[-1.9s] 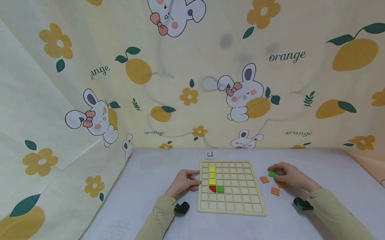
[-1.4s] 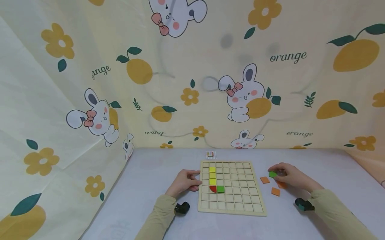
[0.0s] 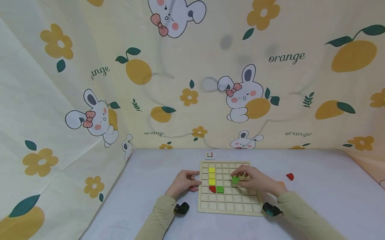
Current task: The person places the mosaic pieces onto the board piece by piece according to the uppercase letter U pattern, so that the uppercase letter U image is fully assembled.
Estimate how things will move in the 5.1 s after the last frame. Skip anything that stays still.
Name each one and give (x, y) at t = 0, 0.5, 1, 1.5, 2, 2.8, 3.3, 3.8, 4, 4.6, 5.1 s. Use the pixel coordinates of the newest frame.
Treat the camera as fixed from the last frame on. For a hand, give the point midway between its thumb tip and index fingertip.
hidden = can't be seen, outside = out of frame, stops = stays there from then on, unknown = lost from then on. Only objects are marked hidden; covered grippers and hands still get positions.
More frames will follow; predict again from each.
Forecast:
green square tile: (235, 180) (228, 188) stops
red quarter-circle tile: (290, 176) (290, 176) (290, 176) (290, 176) (290, 176) (290, 176) (290, 177) (290, 176) (289, 175) (275, 177) (254, 183)
right hand: (237, 179) (229, 188) (229, 189) (230, 189) (256, 180) (295, 177) (294, 178) (293, 177) (292, 175) (277, 177) (257, 183)

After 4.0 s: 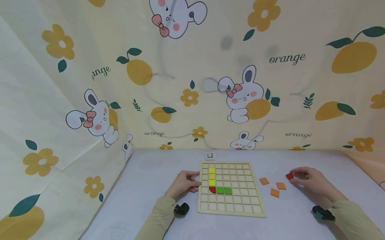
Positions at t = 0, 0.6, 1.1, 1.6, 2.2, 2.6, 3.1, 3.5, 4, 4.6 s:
red quarter-circle tile: (289, 176) (275, 178) (254, 184) (237, 190) stops
right hand: (293, 176) (277, 177) (257, 184) (241, 190) (239, 190) (239, 190) (239, 190) (240, 189) (259, 184) (269, 188)

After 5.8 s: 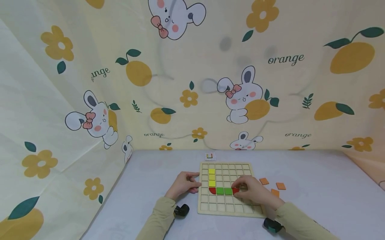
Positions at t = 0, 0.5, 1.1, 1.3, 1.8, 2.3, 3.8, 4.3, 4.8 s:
orange square tile: (275, 193) (275, 193) (275, 193) (275, 193) (275, 193) (275, 194) (242, 181) (235, 184) (235, 184)
right hand: (235, 190) (236, 190) (260, 189) (270, 191) (277, 193) (276, 194) (244, 181) (238, 182) (237, 182)

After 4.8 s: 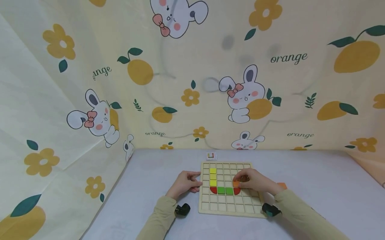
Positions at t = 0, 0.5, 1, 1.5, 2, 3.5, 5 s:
orange square tile: (282, 185) (282, 185) (282, 185) (282, 185) (282, 186) (238, 176) (235, 178)
right hand: (239, 182) (245, 180) (266, 179) (282, 186) (283, 186) (240, 175) (242, 174)

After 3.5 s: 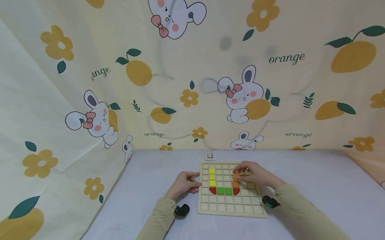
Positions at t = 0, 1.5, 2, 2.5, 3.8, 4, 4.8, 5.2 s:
orange square tile: (264, 181) (264, 181) (264, 181) (264, 181) (266, 182) (265, 181) (236, 170) (234, 171)
right hand: (239, 175) (241, 174) (255, 176) (264, 180) (268, 182) (266, 180) (239, 169) (237, 170)

